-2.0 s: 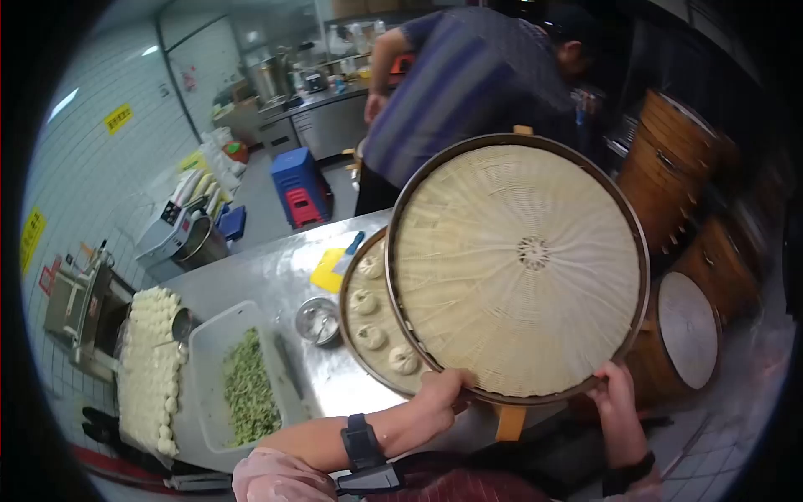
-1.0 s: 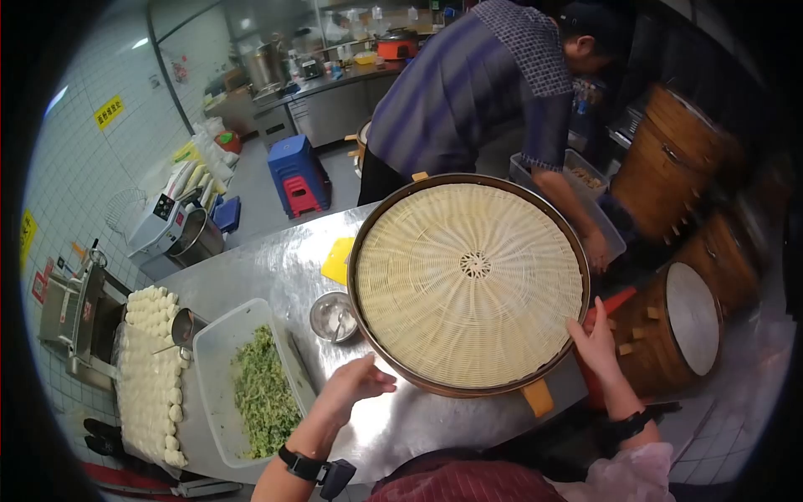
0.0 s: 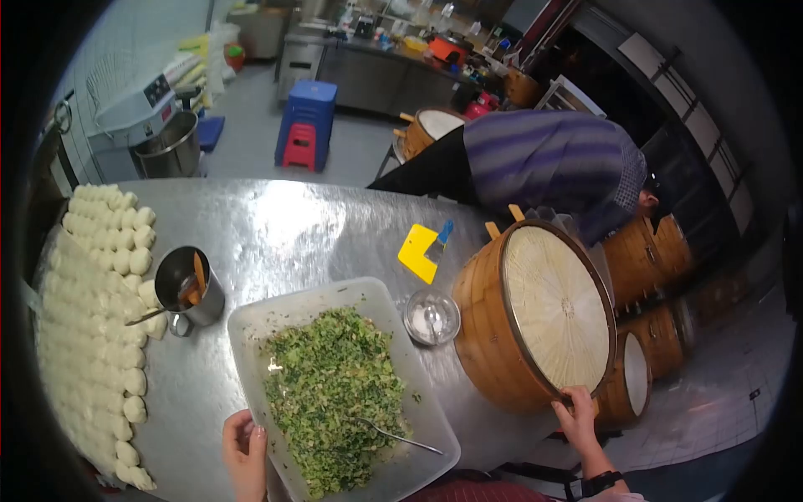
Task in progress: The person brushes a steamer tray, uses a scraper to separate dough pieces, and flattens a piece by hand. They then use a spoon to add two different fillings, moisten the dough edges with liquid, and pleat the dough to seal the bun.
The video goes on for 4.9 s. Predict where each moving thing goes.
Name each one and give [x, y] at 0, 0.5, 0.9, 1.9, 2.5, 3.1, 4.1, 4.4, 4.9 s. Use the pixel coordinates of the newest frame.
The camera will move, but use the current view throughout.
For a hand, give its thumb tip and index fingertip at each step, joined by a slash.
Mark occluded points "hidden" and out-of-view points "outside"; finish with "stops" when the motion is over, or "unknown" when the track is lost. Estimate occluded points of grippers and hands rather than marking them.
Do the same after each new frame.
plastic tub of green vegetable filling: [339, 389] [334, 395] [339, 400] [360, 407] stops
steel mug with ladle: [188, 285] [188, 285] [188, 285] [397, 326] [554, 367] [559, 360] [587, 348] [604, 352] [604, 348]
wide wooden-handled brush: [191, 291] [191, 291] [191, 291] [399, 358] [588, 373] [591, 346] [612, 337] [644, 337] [636, 346]
left hand: [258, 429]/[249, 414] [259, 418]/[254, 412] [193, 370]/[177, 356] [394, 433]/[380, 429] [544, 417]/[530, 419] [555, 409]/[536, 421] [578, 388]/[561, 401] [594, 394]/[580, 396] [596, 387]/[581, 392]
right hand: [558, 405]/[565, 394] [462, 407]/[459, 382] [428, 424]/[419, 410] [573, 420]/[599, 393] [596, 383]/[599, 369] [604, 354]/[601, 344] [630, 338]/[620, 333] [653, 340]/[653, 334] [643, 350]/[643, 343]

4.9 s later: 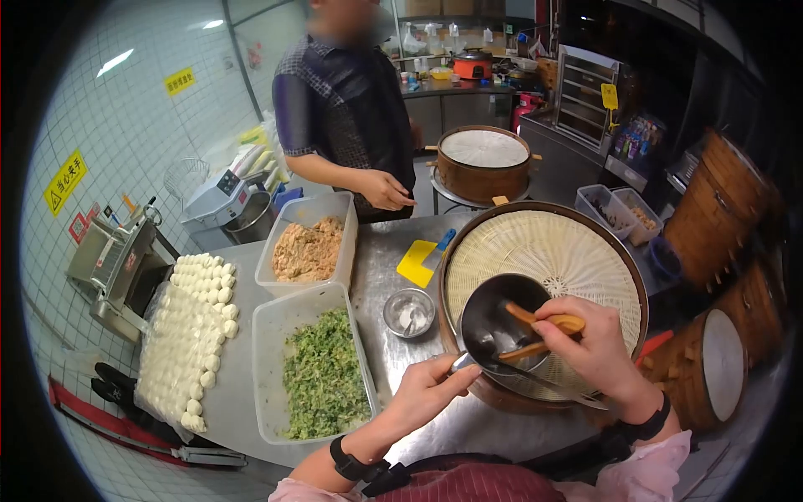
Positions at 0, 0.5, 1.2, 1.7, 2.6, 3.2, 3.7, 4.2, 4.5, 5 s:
steel mug with ladle: [504, 325] [488, 318] [377, 309] [347, 309] [380, 279] [383, 288] [367, 312] [408, 317] [416, 310] [395, 304]
wide wooden-handled brush: [542, 320] [547, 290] hidden hidden [476, 233] hidden hidden [610, 328] [566, 329] [558, 258]
left hand: [475, 372]/[473, 378] [459, 363]/[458, 373] [355, 357]/[362, 356] [329, 357]/[338, 356] [357, 321]/[367, 325] [361, 332]/[371, 341] [345, 358]/[354, 356] [374, 356]/[382, 359] [379, 348]/[387, 352] [363, 341]/[371, 344]
right hand: [546, 324]/[547, 314] [587, 287]/[581, 285] [610, 270]/[616, 273] [601, 253]/[602, 253] [478, 213]/[480, 230] [585, 257]/[590, 261] [623, 257]/[628, 260] [621, 294]/[623, 303] [567, 329]/[565, 331] [604, 246]/[608, 255]

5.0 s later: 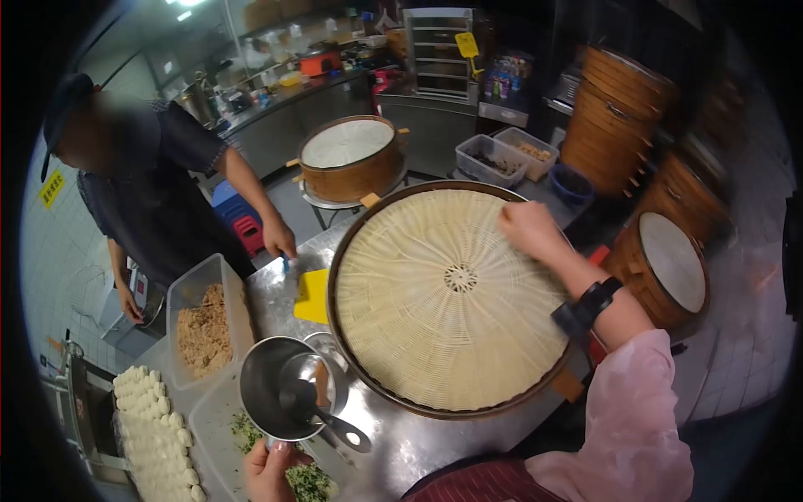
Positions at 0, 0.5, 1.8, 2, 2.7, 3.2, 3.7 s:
steel mug with ladle: [289, 388] [297, 395] [300, 482] [259, 461] [241, 407] [237, 418] [266, 330]
wide wooden-handled brush: [451, 252] [427, 199] [316, 491] [268, 469] [244, 410] [240, 419] [274, 336]
left hand: [278, 442]/[289, 438] [291, 450]/[304, 451] outside [260, 492]/[269, 494] [237, 434]/[240, 438] [238, 447]/[244, 449] [266, 362]/[272, 366]
right hand: [502, 215]/[510, 220] [425, 174]/[431, 176] outside [311, 474]/[303, 460] [415, 478]/[413, 470] [408, 478]/[406, 471] [411, 493]/[409, 485]

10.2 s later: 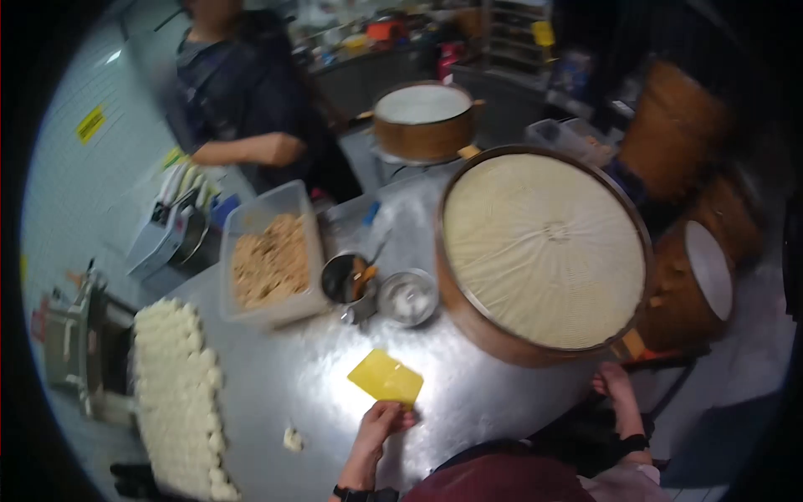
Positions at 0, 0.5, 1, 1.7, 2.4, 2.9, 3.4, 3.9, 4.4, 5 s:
yellow plastic dough scraper: [385, 378] [385, 378] [385, 378] [385, 378] [384, 381] [454, 364] [451, 367] stops
small scrap of dough: [292, 439] hidden hidden [289, 442] [283, 428] hidden hidden hidden [234, 433] [234, 433]

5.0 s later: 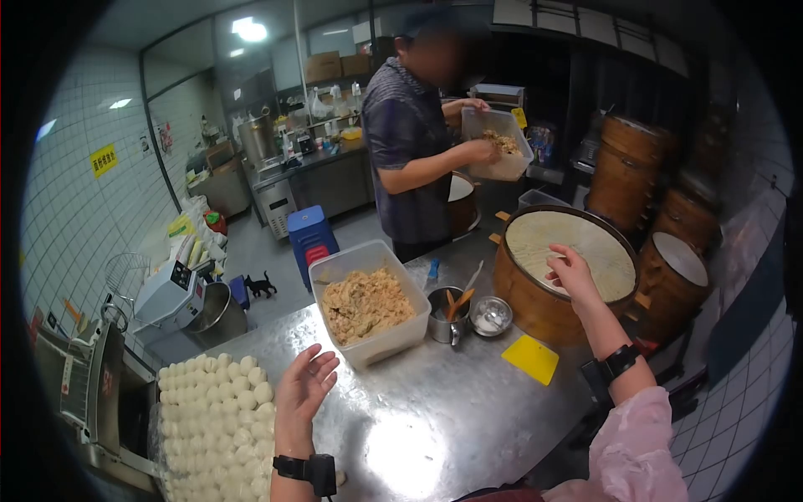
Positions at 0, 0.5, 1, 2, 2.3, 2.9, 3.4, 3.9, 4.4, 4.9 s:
plastic tub of reddish filling with spoon: [497, 143] [497, 143] [483, 215] [496, 426] [493, 406] [485, 401] stops
small scrap of dough: [340, 478] [340, 478] [340, 478] [340, 478] [340, 478] [334, 475] [354, 483] [327, 460] [301, 459] hidden
clear plastic cover sheet: [207, 449] [207, 449] [207, 449] [207, 449] [207, 449] [207, 449] [207, 449] [189, 481] [200, 457] [204, 485]
plastic tub of dark filling: hidden hidden hidden hidden hidden hidden hidden [361, 223] [361, 223] [346, 332]
left hand: [304, 353]/[315, 349] [370, 307]/[384, 309] [381, 261]/[391, 282] [424, 433]/[415, 443] [401, 418]/[402, 420] [344, 481]/[324, 470] [357, 488]/[351, 477] [295, 453]/[277, 440] [240, 451]/[234, 442] [260, 356]/[280, 363]
right hand: [549, 260]/[548, 248] [573, 210]/[575, 206] [536, 186]/[530, 199] [581, 440]/[580, 423] [536, 466]/[547, 448] [427, 471]/[427, 464] [357, 489]/[360, 471] [335, 462]/[336, 456] [339, 443]/[337, 436] [492, 285]/[492, 274]

